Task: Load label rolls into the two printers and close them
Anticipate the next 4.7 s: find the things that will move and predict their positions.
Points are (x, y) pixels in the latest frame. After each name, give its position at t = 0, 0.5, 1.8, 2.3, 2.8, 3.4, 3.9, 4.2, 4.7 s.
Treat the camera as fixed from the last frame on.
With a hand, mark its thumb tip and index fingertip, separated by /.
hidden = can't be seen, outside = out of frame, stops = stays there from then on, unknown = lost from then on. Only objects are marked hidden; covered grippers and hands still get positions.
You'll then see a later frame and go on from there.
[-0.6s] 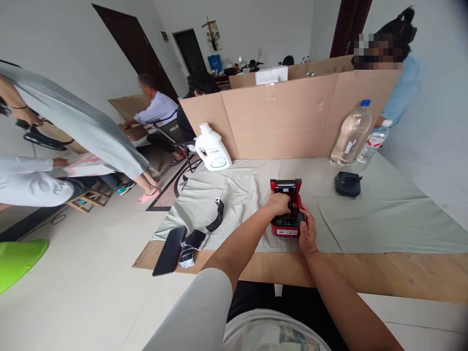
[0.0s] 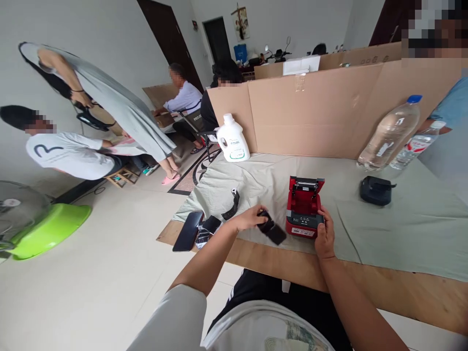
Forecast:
red and black label printer: (304, 212) (303, 211) (306, 209) (308, 201) (307, 206) (306, 206) stops
black label roll with white band: (269, 226) (233, 227) hidden (237, 223) stops
black label roll with curled tail: (233, 204) (233, 204) (286, 210) (311, 225) (303, 213) (302, 213) (304, 211) hidden hidden
left hand: (267, 220)/(269, 214) (236, 223)/(242, 215) (288, 198)/(287, 201) (308, 222)/(305, 213) (303, 209)/(302, 202) (303, 206)/(302, 203) (296, 187)/(298, 175) (292, 207)/(298, 198) (288, 214)/(294, 205)
right hand: (322, 224)/(319, 212) (322, 224)/(318, 212) (309, 224)/(322, 210) (310, 227)/(321, 213) (307, 227)/(307, 219) (309, 228)/(308, 221) (315, 228)/(309, 222) (315, 227)/(308, 222) (320, 227)/(317, 216)

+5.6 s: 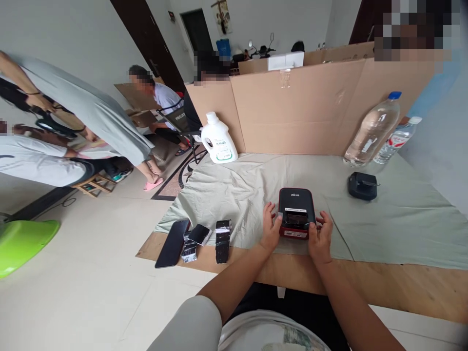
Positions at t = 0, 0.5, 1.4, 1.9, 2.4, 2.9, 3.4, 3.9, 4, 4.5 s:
red and black label printer: (295, 213) (259, 177) (240, 176) stops
small black label printer: (363, 186) (363, 186) (356, 181) (338, 190) (295, 216) stops
left hand: (278, 216)/(278, 205) (244, 175)/(247, 170) (260, 192)/(256, 183) (298, 239)/(300, 224) (282, 225)/(287, 211) (282, 219)/(285, 209) (285, 216)/(288, 200) stops
right hand: (311, 226)/(316, 214) (263, 182)/(267, 177) (342, 178)/(360, 170) (334, 196)/(352, 187) (287, 225)/(303, 210) (292, 231)/(296, 219) (294, 227)/(295, 218) (293, 227)/(295, 218) (293, 227)/(295, 217) (301, 217)/(306, 213)

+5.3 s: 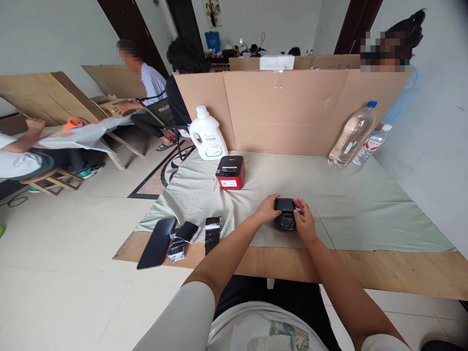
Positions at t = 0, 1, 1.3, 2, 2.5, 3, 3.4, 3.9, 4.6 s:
black label roll with crinkled tail: hidden (287, 206) (287, 205) (226, 237) stops
black and white label roll: (176, 249) (176, 249) (176, 249) (176, 249) (176, 249) (180, 236) (185, 223) (287, 210) (287, 208)
left hand: (278, 212)/(279, 194) (288, 211)/(284, 207) (287, 212)/(286, 206) (233, 228)/(233, 222) (172, 228)/(183, 219) unknown
right hand: (296, 211)/(297, 200) (295, 213)/(294, 206) (297, 212)/(295, 207) (296, 212)/(295, 207) (296, 213)/(296, 207) (296, 212)/(296, 208) (295, 212)/(295, 208) (292, 216)/(295, 207) (292, 216)/(288, 212)

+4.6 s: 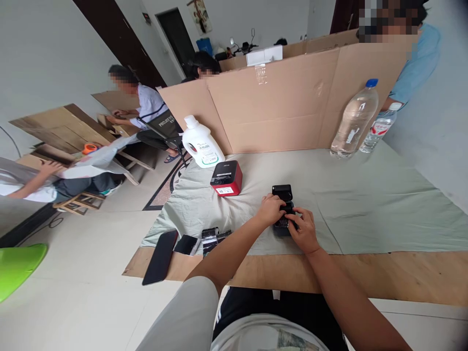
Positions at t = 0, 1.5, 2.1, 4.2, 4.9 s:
red and black label printer: (227, 178) (227, 178) (227, 178) (254, 184) (282, 209)
small black label printer: (284, 214) (284, 217) (282, 216) (350, 179) (350, 179)
left hand: (284, 211)/(285, 206) (282, 221)/(284, 212) (271, 220)/(273, 206) (241, 186)/(238, 176) (270, 217)/(265, 202)
right hand: (291, 220)/(286, 216) (290, 219)/(289, 213) (274, 223)/(288, 208) (263, 203)/(263, 183) (296, 225)/(297, 206)

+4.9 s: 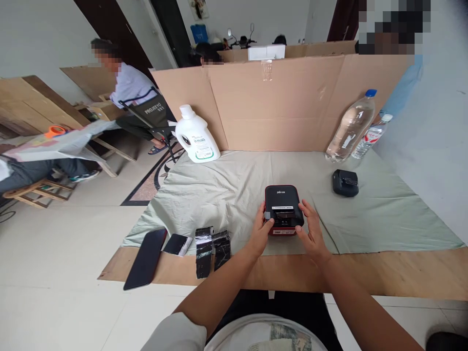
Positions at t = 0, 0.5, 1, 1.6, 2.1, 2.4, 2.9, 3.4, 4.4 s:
black label roll with curled tail: hidden hidden hidden (283, 207) (283, 211) (282, 209) (239, 214) (196, 211) (193, 213)
black label roll with crinkled tail: (222, 249) (222, 249) (222, 249) (222, 249) (222, 249) (222, 249) (222, 249) (222, 249) (281, 215)
left hand: (271, 217)/(265, 201) (268, 217)/(270, 196) (268, 216)/(270, 193) (274, 203)/(267, 189) (283, 209)/(283, 207) (283, 209)/(281, 205) (240, 207)/(245, 200) (198, 209)/(204, 198) (280, 209)/(287, 199)
right hand: (298, 226)/(299, 206) (289, 225)/(287, 220) (289, 226)/(286, 219) (293, 228)/(291, 215) (296, 226)/(293, 215) (296, 226)/(297, 212) (296, 226)/(296, 213) (295, 226)/(295, 213) (286, 227)/(299, 211)

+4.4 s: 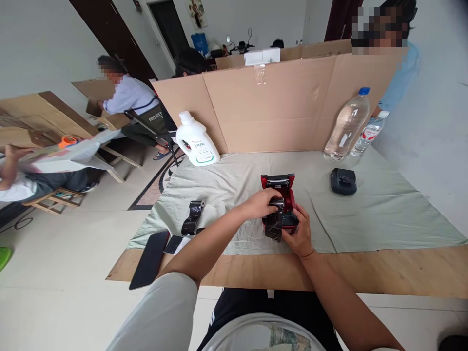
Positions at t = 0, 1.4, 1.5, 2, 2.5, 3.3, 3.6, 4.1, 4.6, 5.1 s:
red and black label printer: (281, 205) (280, 207) (279, 207) (280, 208) (279, 208) (253, 181) (228, 174) (226, 177) stops
left hand: (276, 209)/(282, 199) (272, 187)/(273, 176) (272, 191)/(273, 180) (275, 217)/(276, 203) (278, 220)/(277, 208) (244, 189)/(238, 178) (220, 175)/(220, 169) (231, 190)/(219, 184) (280, 234)/(280, 221) (282, 235)/(280, 221)
right hand: (282, 227)/(293, 210) (285, 227)/(285, 224) (287, 228)/(286, 225) (286, 229)/(288, 225) (278, 227)/(287, 218) (252, 200)/(266, 179) (228, 186)/(235, 166) (261, 227)/(264, 210) (327, 189)/(344, 180) (328, 187)/(347, 178)

